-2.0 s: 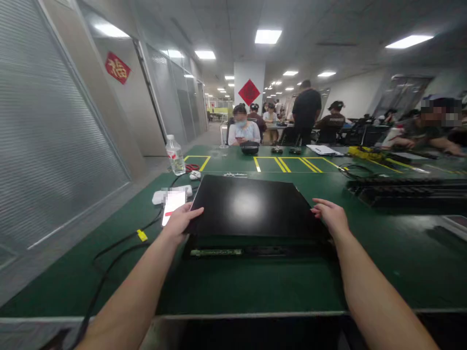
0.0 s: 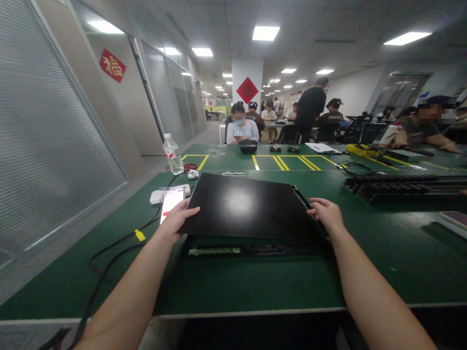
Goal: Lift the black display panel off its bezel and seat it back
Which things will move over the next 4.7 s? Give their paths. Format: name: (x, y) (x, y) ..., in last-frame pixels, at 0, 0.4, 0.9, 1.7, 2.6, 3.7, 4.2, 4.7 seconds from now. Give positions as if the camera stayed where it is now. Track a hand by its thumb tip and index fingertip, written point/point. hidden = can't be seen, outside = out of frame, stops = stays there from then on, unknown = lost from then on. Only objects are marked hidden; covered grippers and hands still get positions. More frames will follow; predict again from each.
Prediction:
left hand: (202, 211)/(200, 199) (208, 213)/(205, 202) (210, 214)/(207, 202) (209, 214)/(208, 207) (205, 215)/(206, 203) (207, 217)/(206, 205) stops

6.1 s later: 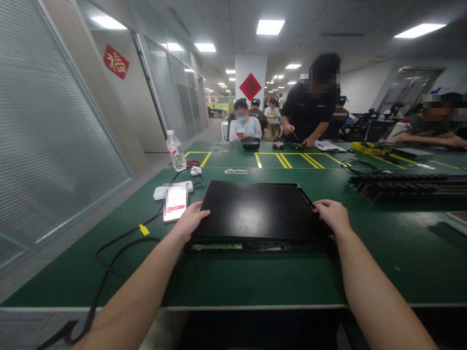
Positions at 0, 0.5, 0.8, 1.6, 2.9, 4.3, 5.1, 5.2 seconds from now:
left hand: (210, 212)/(210, 203) (210, 211)/(208, 203) (210, 211)/(208, 202) (209, 210)/(207, 202) (211, 217)/(206, 215) (209, 216)/(204, 211) (228, 233)/(230, 221) (229, 240)/(233, 228)

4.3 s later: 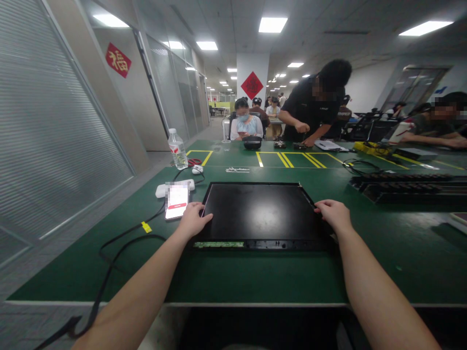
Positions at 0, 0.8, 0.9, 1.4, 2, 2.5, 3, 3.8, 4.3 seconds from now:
left hand: (210, 214)/(206, 210) (229, 231)/(231, 219) (230, 238)/(234, 226) (231, 239)/(234, 233) (231, 238)/(235, 235) (212, 209)/(213, 208) (200, 213)/(201, 213) (203, 207)/(204, 201) (205, 204)/(203, 194)
right hand: (318, 205)/(314, 206) (316, 205)/(312, 206) (317, 205)/(312, 206) (311, 208)/(305, 206) (311, 208)/(305, 208) (318, 205)/(313, 204) (315, 207)/(311, 207) stops

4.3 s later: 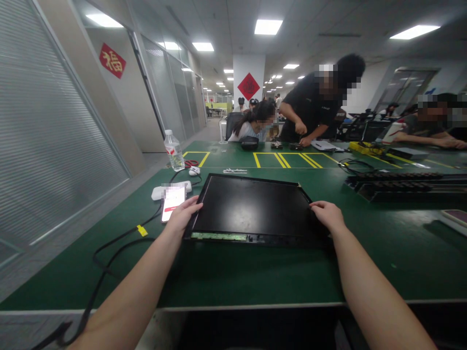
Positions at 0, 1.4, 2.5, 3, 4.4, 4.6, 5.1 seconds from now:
left hand: (203, 206)/(200, 196) (208, 201)/(204, 195) (215, 203)/(212, 197) (215, 204)/(212, 196) (209, 198)/(212, 195) (211, 202)/(213, 195) (211, 203)/(213, 193)

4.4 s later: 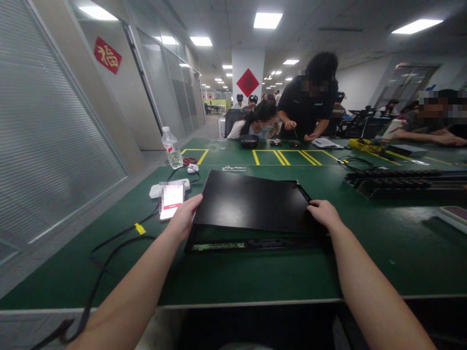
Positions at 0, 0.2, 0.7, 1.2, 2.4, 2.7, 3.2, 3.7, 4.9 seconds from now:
black display panel: (254, 201) (254, 201) (254, 199) (254, 197) (273, 190) (301, 180) (338, 187) stops
left hand: (206, 197)/(210, 194) (209, 200)/(210, 193) (208, 201)/(210, 191) (208, 201)/(210, 190) (198, 193)/(205, 198) (209, 203)/(208, 202) (213, 212)/(213, 208) (214, 213)/(213, 210) (215, 216)/(214, 213)
right hand: (307, 206)/(307, 204) (307, 206)/(307, 203) (307, 206)/(306, 204) (308, 202)/(307, 201) (330, 191)/(323, 188) (335, 193)/(338, 192) (350, 198)/(365, 196) (340, 199)/(358, 196) (330, 202)/(345, 203)

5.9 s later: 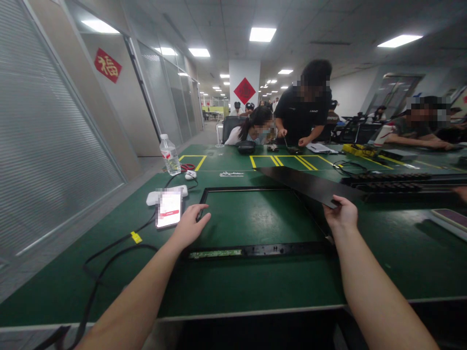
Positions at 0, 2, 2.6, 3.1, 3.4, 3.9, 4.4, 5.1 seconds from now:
left hand: (209, 213)/(209, 208) (183, 208)/(189, 190) (178, 209)/(181, 191) (182, 210)/(182, 195) (183, 212)/(183, 196) (184, 213)/(185, 197) (188, 213)/(188, 197) (189, 213)/(190, 198)

